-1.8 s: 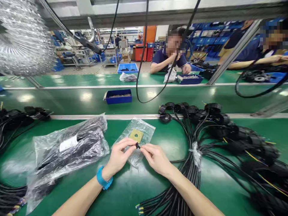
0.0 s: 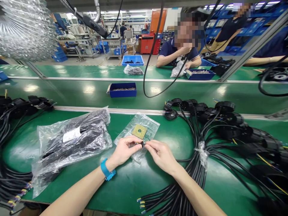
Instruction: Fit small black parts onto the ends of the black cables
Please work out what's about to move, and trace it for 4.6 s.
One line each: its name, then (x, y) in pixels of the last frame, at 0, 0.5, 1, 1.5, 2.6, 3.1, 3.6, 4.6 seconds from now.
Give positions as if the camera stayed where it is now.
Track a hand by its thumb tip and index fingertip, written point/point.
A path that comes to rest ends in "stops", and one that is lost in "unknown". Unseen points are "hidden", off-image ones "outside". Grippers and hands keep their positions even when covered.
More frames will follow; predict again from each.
black cable with small black end fitting: (183, 161) (183, 161) (189, 163) (193, 166) (186, 163) (191, 166) (193, 164) (184, 163)
left hand: (142, 147)/(143, 143) (142, 148)/(144, 145) (148, 158)/(145, 154) (163, 212)/(155, 195) (144, 151)/(144, 148) (144, 153)/(143, 138) (145, 154)/(141, 138) (141, 145)/(143, 142)
right hand: (147, 146)/(146, 150) (146, 148)/(147, 153) (152, 144)/(151, 142) (152, 146)/(152, 144) (146, 150)/(149, 157) (148, 153)/(148, 158) (154, 148)/(152, 146) (145, 144)/(144, 144)

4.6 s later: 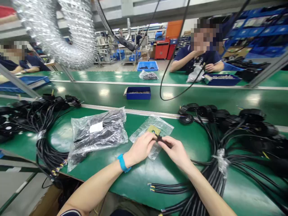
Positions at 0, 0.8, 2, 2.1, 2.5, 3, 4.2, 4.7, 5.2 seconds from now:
black cable with small black end fitting: (198, 163) (193, 163) (206, 167) (206, 167) (205, 166) (205, 167) (194, 153) hidden hidden
black cable with colored wire tips: hidden hidden (203, 168) (204, 169) (203, 167) (203, 168) (187, 161) (183, 161) (183, 161)
left hand: (155, 142)/(157, 140) (109, 126)/(110, 126) (153, 129)/(152, 125) (154, 129)/(154, 125) (152, 130)/(154, 126) (155, 134)/(156, 130) (161, 142)/(159, 135) stops
right hand: (158, 142)/(157, 143) (158, 139)/(157, 140) (165, 136)/(163, 139) unknown

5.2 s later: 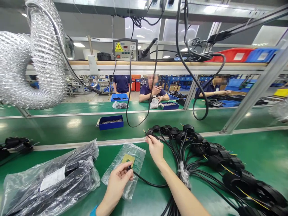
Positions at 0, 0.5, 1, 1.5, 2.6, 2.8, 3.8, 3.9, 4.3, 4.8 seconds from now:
black cable with small black end fitting: hidden hidden hidden hidden (172, 177) (171, 182) (169, 183) (169, 183) (172, 182) (172, 187)
black cable with colored wire tips: (154, 185) (153, 185) (154, 185) (153, 185) (152, 187) (143, 184) (167, 185) (167, 185) (170, 185) (170, 188)
left hand: (132, 170)/(133, 163) (132, 170)/(133, 163) (133, 170)/(133, 163) (132, 171)/(132, 164) (132, 170)/(131, 168) (132, 169)/(131, 168) (134, 174)/(133, 171) (134, 173)/(134, 170) (131, 169)/(133, 164) (131, 169)/(132, 164)
right hand: (148, 138)/(146, 136) (148, 137)/(147, 135) (148, 137)/(147, 136) (148, 138)/(146, 137) (141, 155)/(138, 153) (138, 168)/(135, 166) (136, 174)/(139, 181) (137, 173)/(138, 179) (137, 168)/(139, 169) (136, 171)/(135, 172)

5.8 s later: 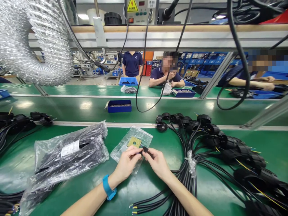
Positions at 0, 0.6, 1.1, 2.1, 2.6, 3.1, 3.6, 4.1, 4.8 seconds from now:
black cable with small black end fitting: (176, 172) (178, 172) (178, 171) (159, 163) (159, 162) (178, 171) (179, 171) stops
black cable with colored wire tips: (175, 173) (176, 173) (176, 173) (160, 166) (159, 165) (176, 173) (177, 172) (177, 172) (180, 171)
left hand: (141, 154)/(145, 151) (139, 154)/(140, 151) (141, 157)/(143, 154) (148, 171)/(145, 172) (149, 175)/(146, 176) (142, 155)/(142, 153) (141, 154)/(142, 152) (142, 159)/(142, 155) (152, 184)/(145, 182)
right hand: (143, 152)/(144, 158) (143, 154)/(146, 160) (143, 155)/(148, 160) (152, 143)/(154, 148) (150, 146)/(152, 150) (141, 155)/(144, 159) (142, 155)/(145, 160) (142, 156)/(147, 161) (147, 149)/(149, 151)

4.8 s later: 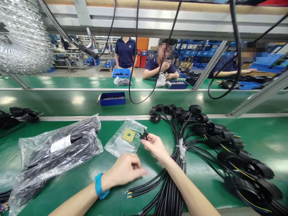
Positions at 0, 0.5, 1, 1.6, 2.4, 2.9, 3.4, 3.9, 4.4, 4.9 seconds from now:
black cable with small black end fitting: (173, 156) (173, 155) (171, 154) (159, 149) (167, 140) (166, 141) (166, 150) (166, 148) (163, 147) (163, 147)
black cable with colored wire tips: (172, 157) (172, 157) (169, 156) (160, 152) (168, 144) (168, 145) (168, 151) (165, 148) (162, 147) (161, 148)
black cable with colored wire tips: (148, 182) (152, 172) (152, 159) (152, 164) (156, 171) (156, 172) (153, 170) (146, 164) stops
left hand: (146, 171)/(140, 169) (142, 176)/(139, 174) (132, 144)/(133, 142) (137, 150)/(137, 150) (141, 157)/(140, 154) (142, 159)/(142, 152) (135, 148)/(136, 143) (123, 136)/(125, 134) (126, 131)/(128, 132) (126, 131)/(129, 131)
right hand: (141, 139)/(144, 141) (142, 138)/(144, 140) (137, 145)/(140, 145) (158, 126)/(156, 126) (174, 114)/(172, 114) (173, 115)/(171, 116) (153, 122)/(152, 122) (135, 135)/(134, 138) (132, 138)/(131, 140) (130, 136)/(130, 140)

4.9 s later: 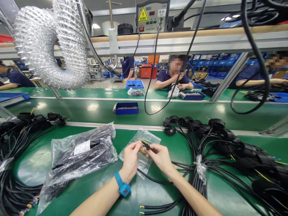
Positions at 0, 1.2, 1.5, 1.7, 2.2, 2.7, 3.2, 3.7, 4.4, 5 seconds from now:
black cable with small black end fitting: (182, 165) (183, 167) (184, 167) (185, 167) (188, 168) (187, 167) (191, 170) stops
black cable with colored wire tips: (180, 165) (182, 167) (182, 167) (183, 167) (187, 170) (186, 168) (190, 170) (188, 171) (191, 170) (191, 171)
left hand: (141, 143)/(144, 143) (136, 141)/(139, 143) (140, 144)/(141, 145) (140, 143)/(142, 140) (144, 147)/(146, 143) (146, 151)/(148, 151) (148, 151)/(149, 150) (146, 150)/(146, 149) (147, 153)/(147, 147) (146, 153)/(146, 151)
right hand: (146, 149)/(145, 152) (146, 148)/(147, 151) (147, 147)/(147, 149) (147, 148)/(147, 150) (147, 148)/(149, 154) (146, 150)/(150, 157) (145, 157)/(149, 164) (147, 152)/(151, 160) stops

